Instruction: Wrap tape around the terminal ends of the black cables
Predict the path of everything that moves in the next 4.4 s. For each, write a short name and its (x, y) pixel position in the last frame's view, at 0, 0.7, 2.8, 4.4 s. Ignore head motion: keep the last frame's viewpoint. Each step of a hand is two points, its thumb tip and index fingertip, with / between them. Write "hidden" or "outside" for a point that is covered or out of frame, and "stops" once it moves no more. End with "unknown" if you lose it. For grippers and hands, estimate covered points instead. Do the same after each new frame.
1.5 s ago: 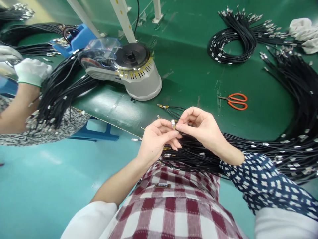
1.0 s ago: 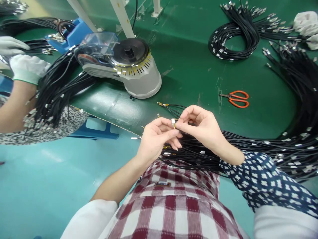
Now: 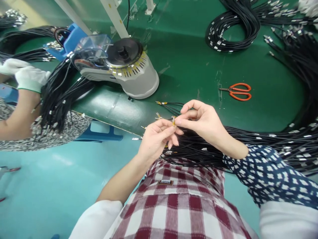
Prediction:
large bundle of black cables: (281, 145) (281, 145) (281, 145) outside
left hand: (178, 126)/(174, 129) (178, 126)/(174, 129) (155, 110)/(156, 115) (267, 236)/(281, 221)
right hand: (174, 121)/(183, 113) (174, 120)/(190, 112) (239, 71)/(245, 56) outside/(303, 162)

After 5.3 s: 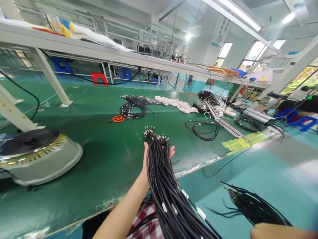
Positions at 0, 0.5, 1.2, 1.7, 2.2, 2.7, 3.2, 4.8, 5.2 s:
orange-handled scissors: (117, 119) (117, 119) (117, 119) (117, 119) (117, 119) (117, 119) (117, 119) hidden (136, 158)
large bundle of black cables: (181, 212) (214, 181) (179, 157) (177, 168) (174, 157) (161, 136) stops
single black cable with terminal: hidden hidden hidden hidden hidden hidden (109, 169) (121, 160) (120, 163)
left hand: (146, 140)/(167, 144) (152, 162)/(152, 159) unknown

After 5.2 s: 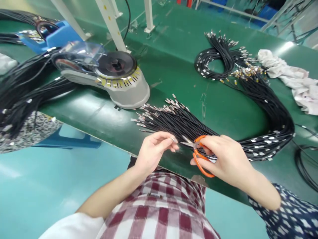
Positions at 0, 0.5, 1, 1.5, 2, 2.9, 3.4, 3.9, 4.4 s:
orange-handled scissors: (200, 151) (199, 156) (199, 158) (201, 157) (200, 158) (179, 135) (167, 136) (178, 133) (173, 135)
single black cable with terminal: (183, 147) (182, 150) (183, 152) (185, 151) (184, 152) (155, 138) (150, 141) (158, 141) (158, 141)
left hand: (175, 139)/(174, 139) (176, 144)/(177, 143) (177, 146)/(176, 144) (177, 145)/(177, 144) (176, 147)/(175, 146) (139, 133)/(140, 136) (134, 135)/(134, 140) (140, 133)/(140, 138) (148, 132)/(151, 136)
right hand: (191, 162)/(200, 152) (189, 165)/(196, 159) (188, 168)/(198, 166) (191, 168)/(200, 165) (188, 165)/(201, 165) (161, 138)/(165, 135) (150, 138)/(155, 136) (162, 131)/(166, 130) (161, 137)/(164, 132)

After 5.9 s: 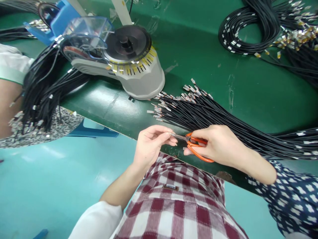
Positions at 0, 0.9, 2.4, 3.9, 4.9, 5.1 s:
orange-handled scissors: (195, 144) (192, 144) (199, 121) (201, 116) stops
single black cable with terminal: (181, 139) (180, 140) (168, 135) stops
left hand: (173, 133)/(171, 132) (172, 135)/(169, 134) (146, 115)/(147, 110) (149, 113)/(157, 114) (149, 107)/(148, 107) (154, 105)/(156, 105)
right hand: (184, 147)/(199, 148) (183, 146)/(199, 147) (199, 125)/(192, 128) (200, 126)/(194, 129) stops

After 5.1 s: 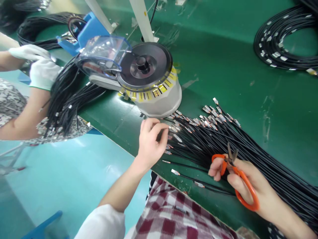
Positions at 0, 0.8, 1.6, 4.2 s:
orange-handled scissors: (234, 173) (236, 174) (293, 125) (293, 125)
single black cable with terminal: hidden hidden (175, 164) outside
left hand: (166, 129)/(169, 128) (178, 132)/(187, 121) (163, 163)/(167, 162) (201, 234)/(198, 218)

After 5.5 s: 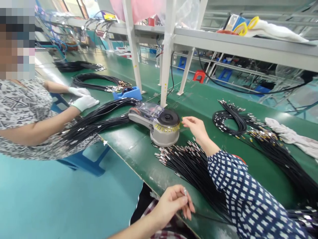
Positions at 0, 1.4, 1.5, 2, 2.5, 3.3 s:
single black cable with terminal: (192, 210) (205, 212) (204, 212) (203, 212) (201, 209) (202, 214)
small strip of yellow tape: (182, 119) (199, 195) (199, 195) (196, 194) (196, 192) (196, 196)
left hand: (189, 196)/(188, 199) (199, 199)/(195, 191) (199, 199)/(196, 191) (198, 199)/(195, 192) (201, 200)/(192, 193) (203, 203)/(195, 200)
right hand: (184, 117)/(183, 119) (201, 194)/(201, 199) (201, 194)/(201, 199) (197, 193)/(200, 200) (199, 193)/(198, 198) (198, 195)/(200, 201)

